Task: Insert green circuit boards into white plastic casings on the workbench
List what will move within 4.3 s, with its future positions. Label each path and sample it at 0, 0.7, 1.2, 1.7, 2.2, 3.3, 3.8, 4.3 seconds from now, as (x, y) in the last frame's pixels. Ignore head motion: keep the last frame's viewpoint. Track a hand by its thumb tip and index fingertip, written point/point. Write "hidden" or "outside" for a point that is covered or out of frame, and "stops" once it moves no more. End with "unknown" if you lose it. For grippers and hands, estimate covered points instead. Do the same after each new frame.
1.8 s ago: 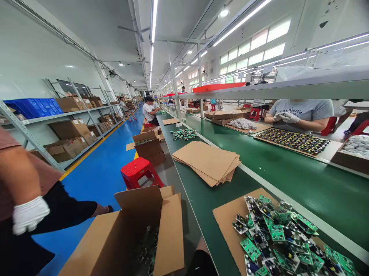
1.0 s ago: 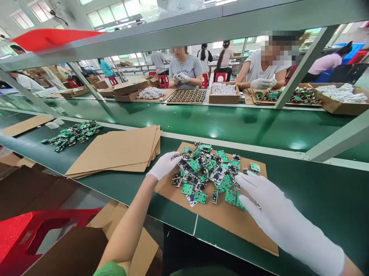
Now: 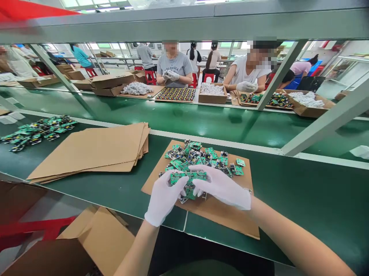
strip of green circuit boards: (188, 177) (203, 181) (213, 181) hidden hidden hidden hidden hidden
left hand: (186, 175)/(184, 180) (201, 177)/(191, 185) (212, 181)/(211, 176) (212, 173)/(202, 159) (174, 162)/(172, 168) (190, 175)/(188, 171) (170, 160)/(179, 148) (189, 156)/(190, 146)
right hand: (193, 181)/(187, 169) (222, 175)/(220, 179) (216, 181)/(210, 175) (223, 174)/(224, 166) (215, 175)/(211, 165) (199, 174)/(195, 171) (201, 171)/(197, 160) (195, 160)/(190, 145)

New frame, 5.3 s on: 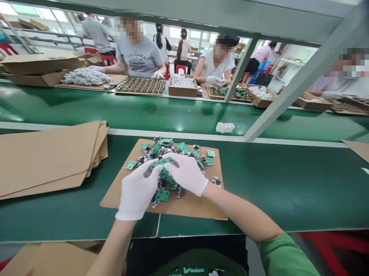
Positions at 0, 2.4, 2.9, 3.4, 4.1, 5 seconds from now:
white plastic casing: hidden hidden hidden (172, 181) (141, 191) (180, 199)
left hand: (160, 165)/(159, 161) (150, 163)/(145, 159) (150, 164)/(144, 158) (186, 191)/(183, 172) (143, 193)/(142, 184) (188, 201)/(180, 188)

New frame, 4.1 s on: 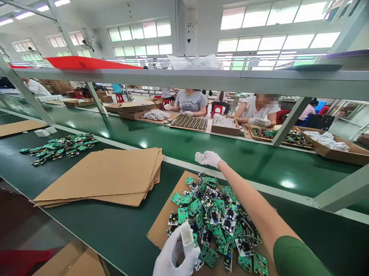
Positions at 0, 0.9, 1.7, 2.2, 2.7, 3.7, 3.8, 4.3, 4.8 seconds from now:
white plastic casing: (187, 236) (236, 274) outside outside outside outside outside outside outside
white plastic casing: hidden (309, 221) (309, 229) stops
small circuit board with black components: hidden (294, 268) (301, 273) outside outside outside outside outside outside
left hand: (193, 242)/(185, 226) outside/(232, 253) outside/(258, 273) outside outside outside outside outside outside

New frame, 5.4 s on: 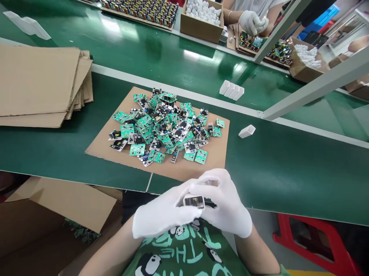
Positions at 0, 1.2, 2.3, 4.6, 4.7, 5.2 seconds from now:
white plastic casing: (194, 202) (196, 186) (198, 189) (173, 166) (180, 163) (200, 183)
white plastic casing: hidden hidden hidden (243, 117) (242, 119) (254, 118)
small circuit board with black components: (194, 202) hidden hidden (173, 165) (181, 162) (200, 183)
left hand: (201, 212)/(212, 202) (199, 189)/(198, 170) (197, 184)/(202, 173) (183, 164)/(182, 155) (190, 166)/(187, 155) (194, 185)/(209, 173)
right hand: (195, 196)/(191, 192) (197, 181)/(184, 194) (197, 192)/(197, 184) (240, 123)/(245, 122) (240, 124)/(244, 121) (200, 185)/(202, 170)

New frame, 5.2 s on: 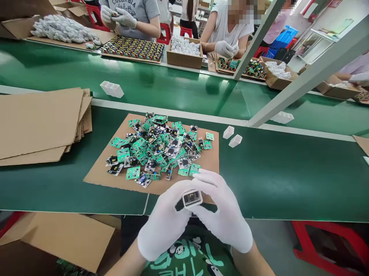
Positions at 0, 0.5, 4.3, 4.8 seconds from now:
white plastic casing: (192, 199) (193, 207) hidden hidden
small circuit board with black components: (192, 198) (195, 206) outside outside
left hand: (188, 202)/(200, 187) (200, 221)/(199, 201) unknown
right hand: (193, 200)/(191, 185) (199, 218)/(197, 197) unknown

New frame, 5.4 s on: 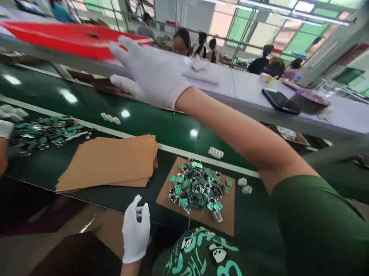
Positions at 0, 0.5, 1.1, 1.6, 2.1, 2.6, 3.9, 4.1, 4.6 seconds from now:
white plastic casing: (217, 216) (217, 216) (217, 216) (217, 216) (217, 216) (202, 221) (213, 230) (217, 235) (218, 238)
white plastic casing: (221, 155) (221, 155) (207, 152) (241, 176) (243, 183) stops
small green circuit board: (218, 206) (218, 206) (218, 206) (218, 206) (218, 206) (222, 211) (234, 222) (232, 242) (227, 241)
left hand: (145, 204)/(141, 194) (207, 208)/(211, 203) (204, 206)/(208, 206) (201, 207)/(208, 205) (219, 220)/(219, 213) (209, 226)/(206, 215) (215, 234)/(219, 223) (217, 236)/(223, 226) (217, 237)/(225, 229)
right hand: (123, 73)/(123, 49) (254, 200)/(249, 191) (204, 152)/(207, 150) (237, 178)/(239, 176) (232, 207)/(230, 199) (222, 214)/(224, 205) (237, 227)/(233, 225) (235, 245)/(239, 240) (230, 243)/(233, 239)

